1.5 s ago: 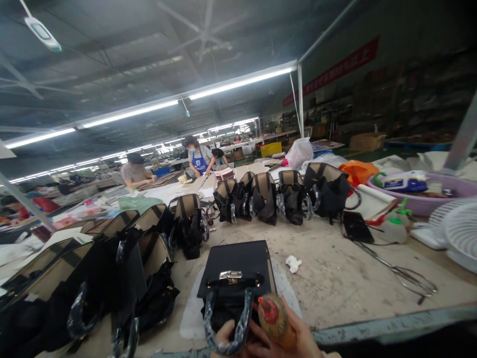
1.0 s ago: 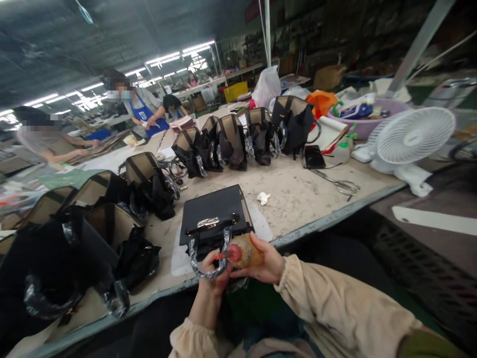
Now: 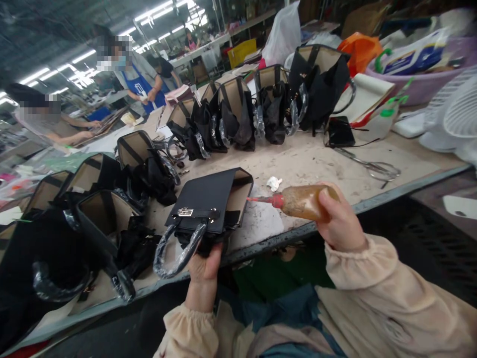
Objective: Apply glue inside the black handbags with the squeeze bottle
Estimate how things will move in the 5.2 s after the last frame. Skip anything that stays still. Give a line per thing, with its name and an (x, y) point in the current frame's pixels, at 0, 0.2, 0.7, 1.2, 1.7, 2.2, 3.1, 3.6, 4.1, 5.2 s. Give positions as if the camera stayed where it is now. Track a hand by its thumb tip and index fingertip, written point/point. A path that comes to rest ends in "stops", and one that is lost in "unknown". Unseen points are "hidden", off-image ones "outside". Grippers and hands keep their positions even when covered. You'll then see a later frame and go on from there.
amber glue squeeze bottle with red nozzle: (304, 203) (292, 217) (285, 221) (285, 220) (284, 220) (284, 218) (283, 219) (282, 218) (280, 212) (280, 209)
left hand: (200, 233)/(196, 223) (200, 235)/(196, 224) (201, 232)/(199, 221) (202, 232)/(199, 222) (202, 232)/(200, 222) (202, 233)/(202, 227) (202, 234)/(202, 224) (202, 234)/(203, 226) (204, 234)/(203, 230) (201, 236)/(201, 237)
right hand: (320, 192)/(315, 187) (301, 212)/(301, 200) (290, 216)/(292, 209) (289, 213)/(291, 207) (288, 212)/(290, 207) (287, 210)/(290, 207) (286, 210)/(288, 207) (285, 212)/(288, 206) (284, 208)/(288, 202) (283, 202)/(288, 200)

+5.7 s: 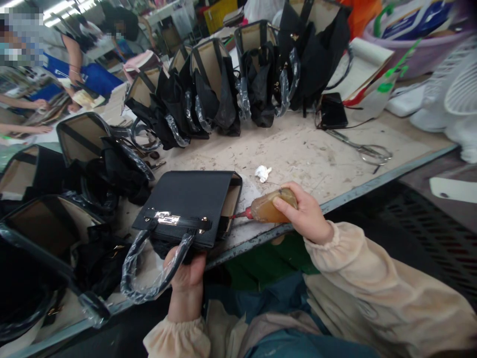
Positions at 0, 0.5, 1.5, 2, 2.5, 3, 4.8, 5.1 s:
black handbag with wrapped handles: (186, 211) (185, 210) (184, 211) (184, 211) (183, 211) (181, 211) (198, 213) (196, 213)
amber glue squeeze bottle with red nozzle: (270, 207) (269, 196) (271, 188) (270, 198) (269, 188) (269, 189) (269, 238) (272, 240)
left hand: (181, 242)/(181, 244) (178, 240)/(181, 238) (176, 239)/(180, 230) (177, 239)/(179, 234) (176, 241)/(179, 242) (166, 244)/(168, 244) (177, 193)/(164, 183) (177, 193)/(166, 185)
right hand: (274, 199)/(278, 196) (273, 190)/(279, 187) (274, 182)/(279, 181) (275, 185)/(279, 189) (272, 182)/(277, 180) (271, 183)/(276, 180) (268, 236)/(272, 226) (271, 240)/(275, 228)

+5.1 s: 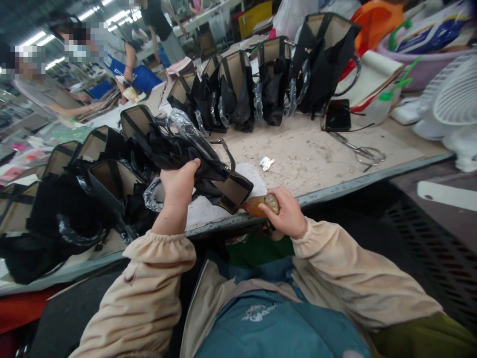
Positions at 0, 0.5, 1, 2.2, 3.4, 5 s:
black handbag with wrapped handles: (209, 177) (209, 175) (210, 175) (217, 176) (232, 169) (231, 170)
amber glue squeeze bottle with red nozzle: (261, 206) (261, 207) (261, 207) (269, 200) stops
left hand: (198, 160)/(192, 154) (201, 159)/(194, 152) (202, 159)/(194, 151) (208, 154)/(203, 150) (224, 141)/(221, 138) (225, 140)/(223, 137)
right hand: (260, 205)/(264, 199) (261, 210)/(263, 201) (262, 209)/(265, 202) (270, 199)/(274, 193) (273, 202)/(276, 195) (274, 206)/(273, 200)

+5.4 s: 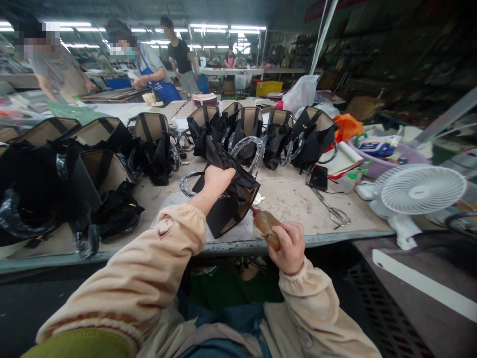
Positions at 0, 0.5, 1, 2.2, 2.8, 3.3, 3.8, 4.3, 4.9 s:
amber glue squeeze bottle with red nozzle: (267, 227) (268, 227) (272, 223) (278, 217) (279, 218) (280, 213) (280, 211) (282, 212) (279, 217)
right hand: (272, 236)/(271, 229) (272, 237)/(271, 228) (276, 233)/(277, 225) (281, 226)/(284, 220) (281, 228)/(284, 221) (282, 225)/(285, 218) (282, 221)/(285, 212) (282, 222)/(284, 214) (276, 224)/(281, 217)

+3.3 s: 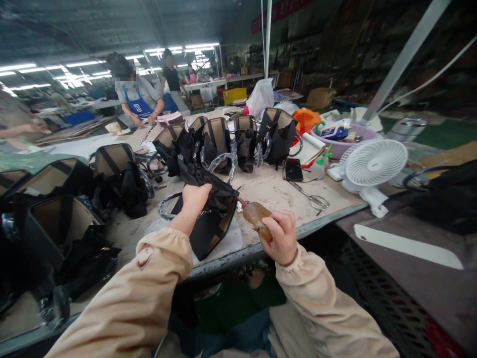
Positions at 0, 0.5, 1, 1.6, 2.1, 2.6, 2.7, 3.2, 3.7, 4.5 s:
amber glue squeeze bottle with red nozzle: (257, 218) (257, 215) (259, 216) (258, 222) (263, 213) (272, 207) (272, 208) (272, 208) (271, 209) (263, 216)
right hand: (263, 229)/(261, 222) (262, 225)/(261, 216) (262, 226)/(261, 218) (258, 230)/(259, 222) (263, 222)/(262, 215) (278, 206)/(283, 203) (278, 207)/(283, 205) (278, 206)/(284, 204) (275, 208)/(281, 204) (263, 217)/(268, 211)

